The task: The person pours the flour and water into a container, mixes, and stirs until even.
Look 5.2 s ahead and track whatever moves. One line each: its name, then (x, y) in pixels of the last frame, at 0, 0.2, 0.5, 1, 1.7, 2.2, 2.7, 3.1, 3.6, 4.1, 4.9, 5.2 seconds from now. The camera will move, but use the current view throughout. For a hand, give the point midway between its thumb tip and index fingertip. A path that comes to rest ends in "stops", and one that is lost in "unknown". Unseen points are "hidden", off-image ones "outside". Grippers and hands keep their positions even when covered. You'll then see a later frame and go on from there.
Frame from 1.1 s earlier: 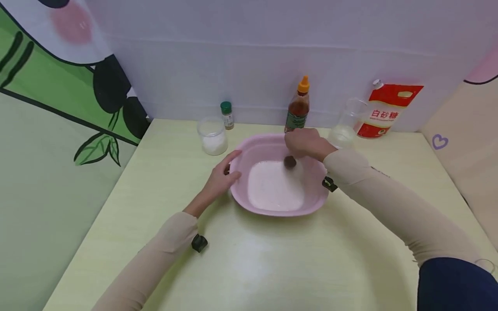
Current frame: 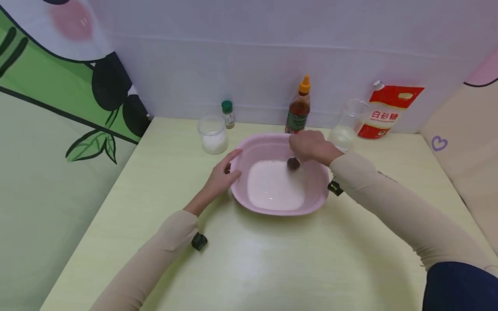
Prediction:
dark metal measuring spoon: (294, 162) (271, 160) (259, 188) (294, 166) (281, 164) (267, 183) (292, 170) (280, 167) (287, 168) (285, 167) (288, 165) (297, 156)
right hand: (287, 153) (272, 157) (260, 180) (292, 158) (282, 159) (272, 176) (294, 163) (279, 161) (286, 164) (287, 170) (295, 169) (299, 163)

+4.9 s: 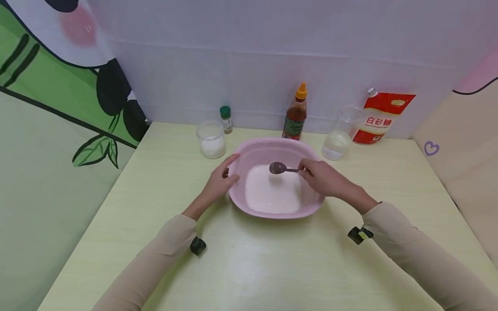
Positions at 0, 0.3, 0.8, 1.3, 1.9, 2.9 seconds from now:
dark metal measuring spoon: (286, 169) (294, 160) (298, 163) (315, 166) (351, 179) hidden
right hand: (292, 173) (297, 167) (296, 168) (304, 174) (340, 185) unknown

